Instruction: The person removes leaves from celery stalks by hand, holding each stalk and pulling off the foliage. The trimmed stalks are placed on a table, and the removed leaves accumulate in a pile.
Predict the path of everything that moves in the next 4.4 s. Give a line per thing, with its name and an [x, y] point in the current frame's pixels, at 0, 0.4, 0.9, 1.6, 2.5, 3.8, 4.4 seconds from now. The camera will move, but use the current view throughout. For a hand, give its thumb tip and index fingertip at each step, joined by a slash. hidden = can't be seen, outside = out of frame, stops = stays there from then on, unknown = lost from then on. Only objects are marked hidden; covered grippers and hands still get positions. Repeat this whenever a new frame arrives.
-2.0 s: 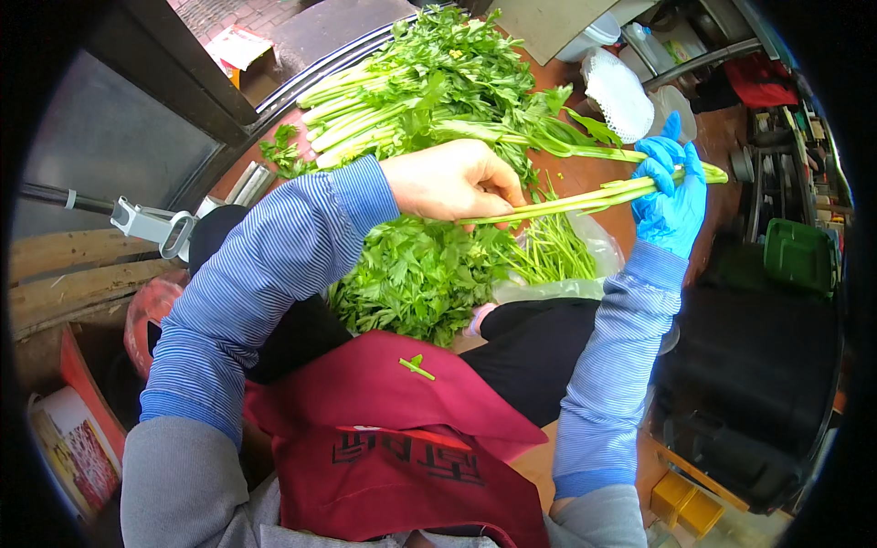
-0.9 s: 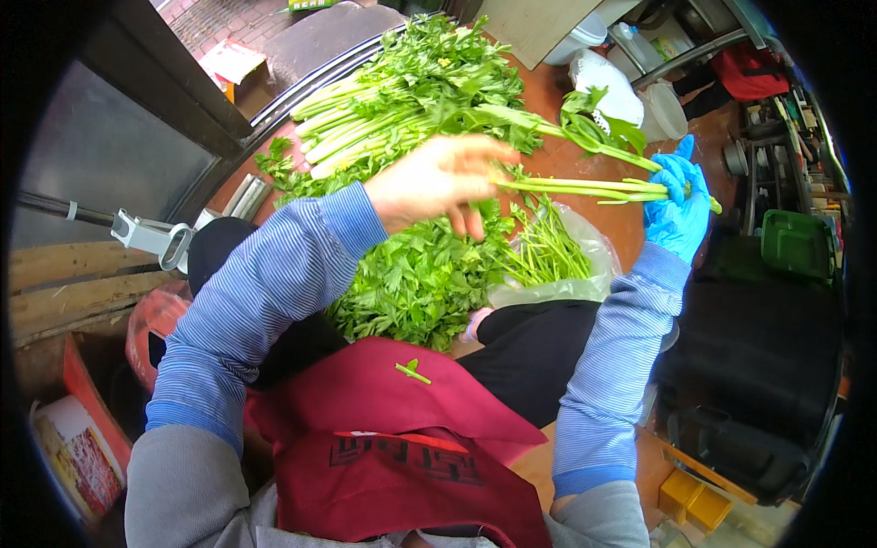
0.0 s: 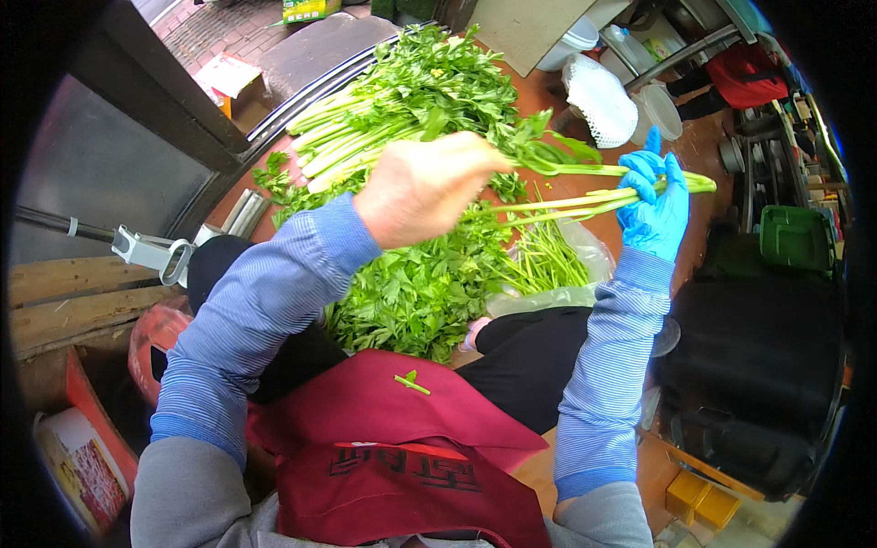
thin celery bunch: [589, 196] [578, 192] [569, 200] [588, 209] [609, 212] [529, 233] hidden
left hand: [477, 177]/[503, 165] [504, 153]/[509, 140] [469, 195]/[467, 188] [490, 156]/[512, 136] [438, 180]/[437, 154] [479, 167]/[491, 180] [540, 275]/[536, 284]
right hand: [670, 154]/[650, 128] [651, 140]/[628, 116] [647, 135]/[624, 115] [696, 156]/[681, 135] [693, 167]/[673, 145] [571, 174]/[581, 164] [620, 149]/[619, 152]

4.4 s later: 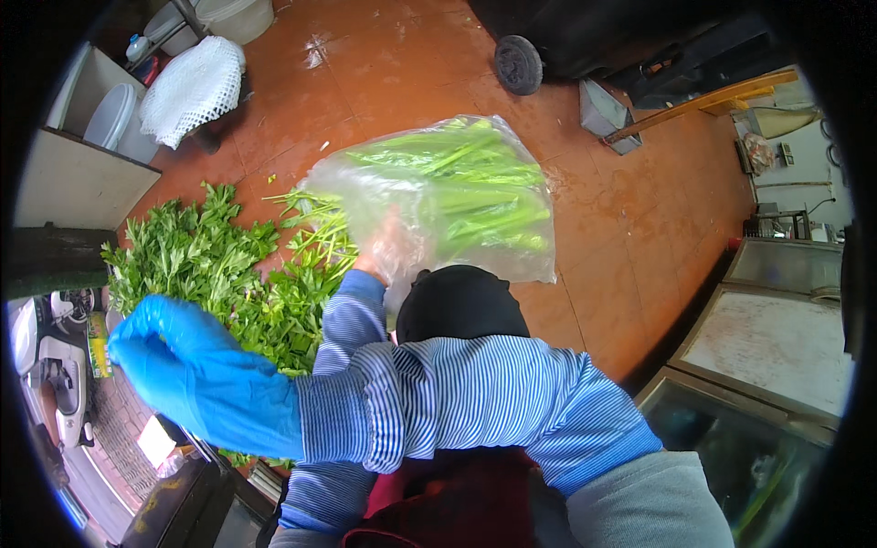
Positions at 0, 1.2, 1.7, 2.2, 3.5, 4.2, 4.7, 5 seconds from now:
thick leafy celery bunch: hidden hidden [196, 359] [108, 460] [197, 376] [198, 383] [228, 334] [232, 409]
left hand: [375, 226]/[387, 229] [249, 405]/[249, 409] [184, 408]/[184, 403] [94, 497]/[80, 479] [181, 358]/[167, 334] [153, 375]/[162, 352] [281, 379]/[275, 359] [246, 370]/[220, 340]
right hand: [130, 356]/[135, 353] [130, 299]/[136, 305] [117, 307]/[122, 317] [88, 333]/[99, 324] [84, 342]/[91, 322] [89, 353]/[97, 335] [59, 244]/[78, 228] unknown

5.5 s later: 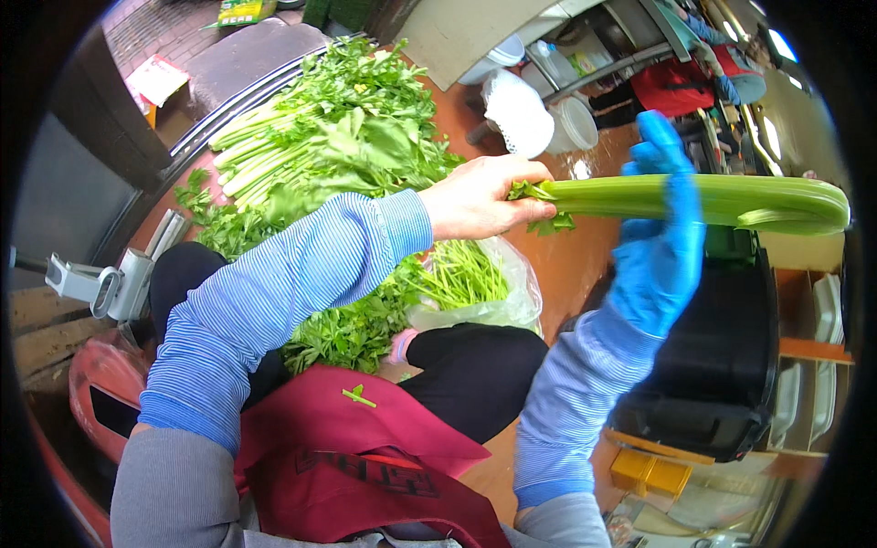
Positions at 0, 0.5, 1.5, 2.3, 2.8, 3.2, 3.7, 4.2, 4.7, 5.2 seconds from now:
thick leafy celery bunch: [589, 197] [555, 191] [540, 189] [544, 207] [530, 212] [546, 206] [517, 203] [508, 211] [496, 207] [533, 217]
left hand: [546, 214]/[546, 195] [455, 186]/[476, 171] [440, 167]/[479, 152] [466, 134]/[512, 127] [482, 208]/[478, 194] [441, 187]/[449, 173] [474, 200]/[478, 183] [451, 209]/[449, 199] [443, 200]/[442, 193] [393, 200]/[400, 191]
right hand: [683, 168]/[664, 130] [584, 178]/[582, 144] [550, 171]/[555, 129] [593, 177]/[582, 137] [587, 167]/[560, 135] [633, 182]/[612, 149] [593, 165]/[560, 130] [571, 161]/[539, 132] [563, 149]/[541, 131] [659, 198]/[634, 168]

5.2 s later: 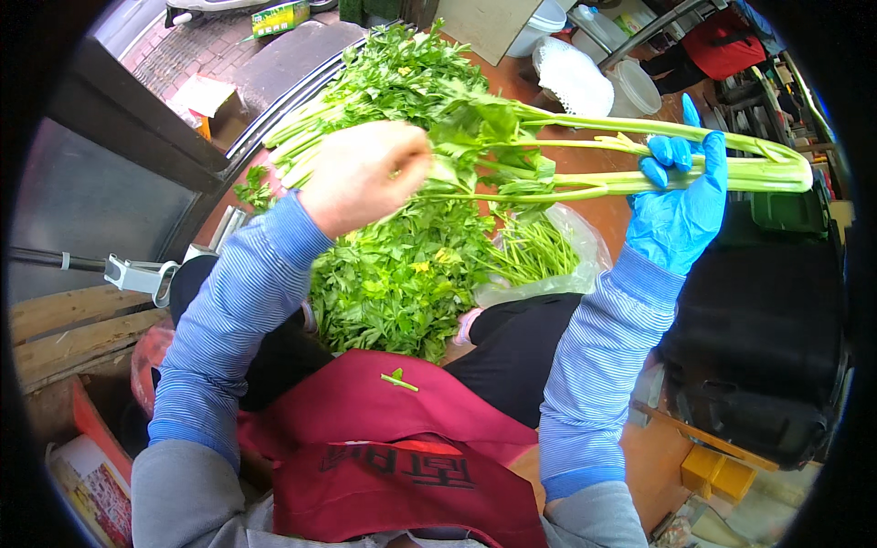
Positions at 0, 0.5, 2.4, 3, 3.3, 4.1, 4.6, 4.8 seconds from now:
thick leafy celery bunch: [582, 171] [564, 159] [595, 185] [540, 204] [529, 235] [526, 253] [527, 211] [547, 203]
left hand: [423, 165]/[430, 156] [516, 190]/[524, 180] [351, 179]/[355, 174] [448, 286]/[448, 282] [433, 341]/[436, 336] [457, 331]/[461, 328] [453, 290]/[449, 284] [454, 268]/[469, 257]
right hand: [715, 136]/[683, 106] [690, 129]/[649, 90] [691, 179]/[668, 152] [659, 165]/[623, 137] [625, 173]/[581, 158] [654, 178]/[608, 159] [656, 156]/[617, 135] [674, 162]/[638, 138]

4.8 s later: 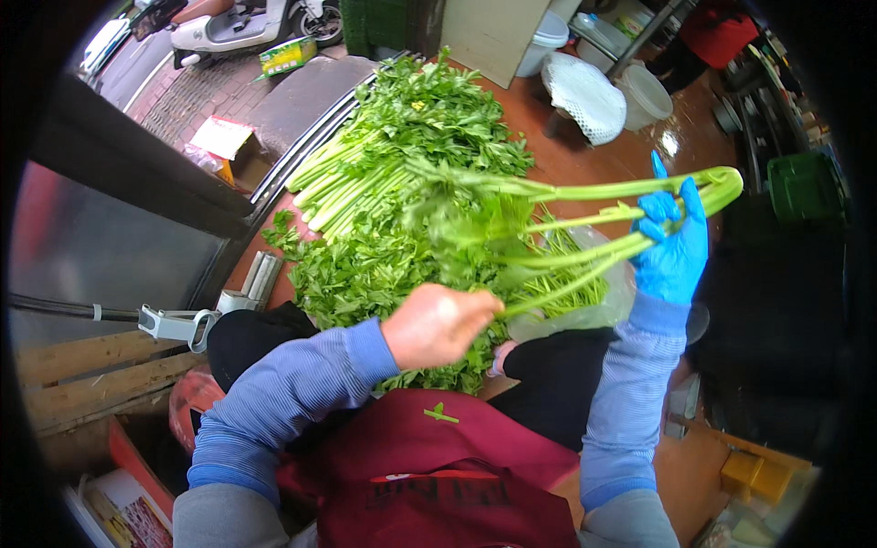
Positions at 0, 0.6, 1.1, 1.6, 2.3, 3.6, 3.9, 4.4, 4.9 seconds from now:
thick leafy celery bunch: [569, 240] [564, 221] [548, 228] [559, 214] [571, 209] [525, 227] [567, 199] [530, 208] [516, 212]
left hand: [481, 317]/[495, 305] [480, 286]/[501, 284] [489, 318]/[485, 326] [465, 295]/[467, 302] [454, 291]/[452, 299] [435, 234]/[437, 239] [400, 243]/[398, 228] [469, 218]/[472, 205] [465, 229]/[464, 220]
right hand: [690, 184]/[653, 162] [686, 173]/[645, 148] [672, 164]/[630, 141] [681, 170]/[645, 148] [683, 175]/[656, 153] [626, 147]/[605, 144] [689, 171]/[660, 145] [647, 143]/[605, 118] [633, 138]/[593, 120]

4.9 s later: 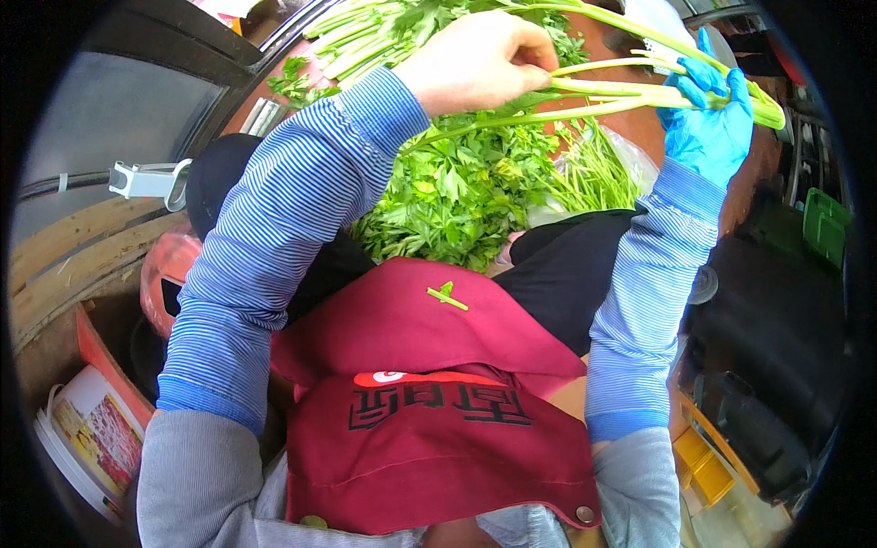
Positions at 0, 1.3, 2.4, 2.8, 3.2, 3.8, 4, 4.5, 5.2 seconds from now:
thick leafy celery bunch: [603, 82] [657, 97] [604, 99] [583, 104] [593, 104] [599, 73] [603, 72] [633, 72] [628, 91]
left hand: [550, 72]/[549, 64] [492, 24]/[503, 33] [577, 129]/[587, 129] [567, 125]/[561, 121] [566, 120]/[566, 124] [561, 92]/[551, 71] [557, 85]/[551, 79] [405, 0]/outside [512, 100]/[510, 104]
right hand: [735, 76]/[698, 39] [764, 145]/[745, 112] [742, 81]/[685, 26] [729, 74]/[676, 26] [733, 79]/[680, 29] [712, 94]/[680, 60] [713, 94]/[683, 62] [740, 139]/[724, 110] [739, 132]/[721, 99]

